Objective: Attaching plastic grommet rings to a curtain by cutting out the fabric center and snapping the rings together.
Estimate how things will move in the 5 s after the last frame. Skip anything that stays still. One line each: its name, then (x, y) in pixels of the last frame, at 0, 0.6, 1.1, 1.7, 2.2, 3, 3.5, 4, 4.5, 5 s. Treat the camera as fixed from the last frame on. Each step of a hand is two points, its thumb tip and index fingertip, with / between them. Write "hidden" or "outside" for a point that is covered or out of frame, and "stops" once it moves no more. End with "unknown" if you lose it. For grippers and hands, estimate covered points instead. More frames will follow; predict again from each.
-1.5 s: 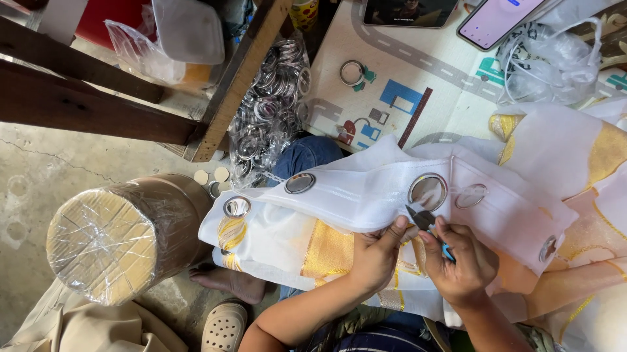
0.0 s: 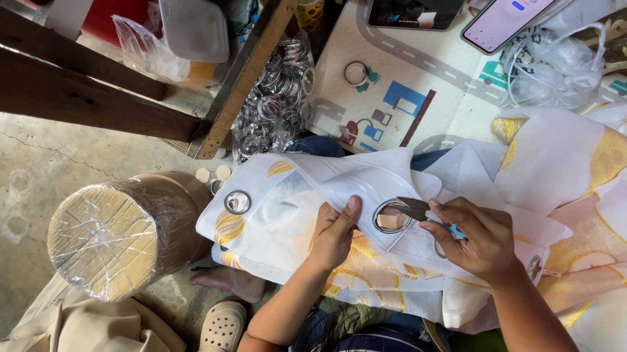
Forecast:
white curtain with gold pattern and grommets: (416, 230) (417, 237) (418, 233) (417, 233) (416, 233) (420, 223) (423, 218) (415, 213) (418, 220) (424, 225)
blue-handled thread snips: (435, 219) (437, 226) (447, 219) (447, 220) (446, 222) (448, 249) (427, 230) (438, 260) (465, 260) (474, 259)
left hand: (357, 199)/(356, 226) (367, 197)/(386, 203) (360, 201)/(367, 221) (359, 204)/(376, 199) (359, 201)/(372, 199) (367, 200)/(394, 193) (370, 206)/(390, 197) (326, 182)/(338, 171) (311, 179)/(306, 213) (343, 192)/(323, 193)
right hand: (423, 224)/(434, 208) (424, 224)/(429, 211) (436, 226)/(450, 208) (440, 227)/(452, 211) (438, 225)/(447, 216) (438, 254)/(457, 238) (418, 234)/(429, 226) (420, 241)/(443, 234) (428, 241)/(467, 243) (455, 251)/(470, 256)

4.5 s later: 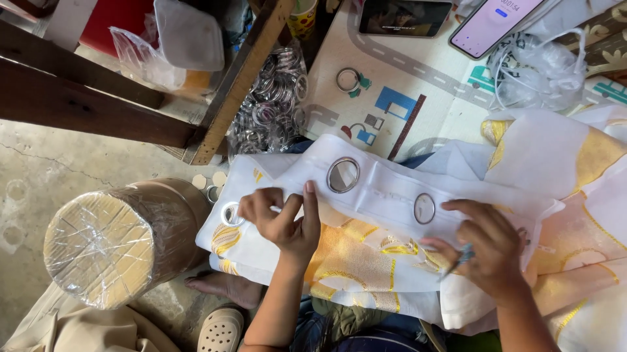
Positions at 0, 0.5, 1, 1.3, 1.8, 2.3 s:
white curtain with gold pattern and grommets: (411, 220) (417, 225) (415, 235) (410, 231) (403, 232) (400, 238)
blue-handled thread snips: (458, 260) (468, 259) (537, 226) (515, 195) (486, 191) (417, 212)
left hand: (306, 181)/(301, 215) (337, 194)/(318, 195) (298, 215)/(308, 210) (306, 212)/(296, 220) (287, 239)/(284, 247) (318, 229)/(325, 194)
right hand: (422, 242)/(460, 243) (450, 251)/(464, 257) (547, 231)/(512, 225) (478, 183)/(506, 198) (462, 178)/(486, 190) (422, 205)/(421, 205)

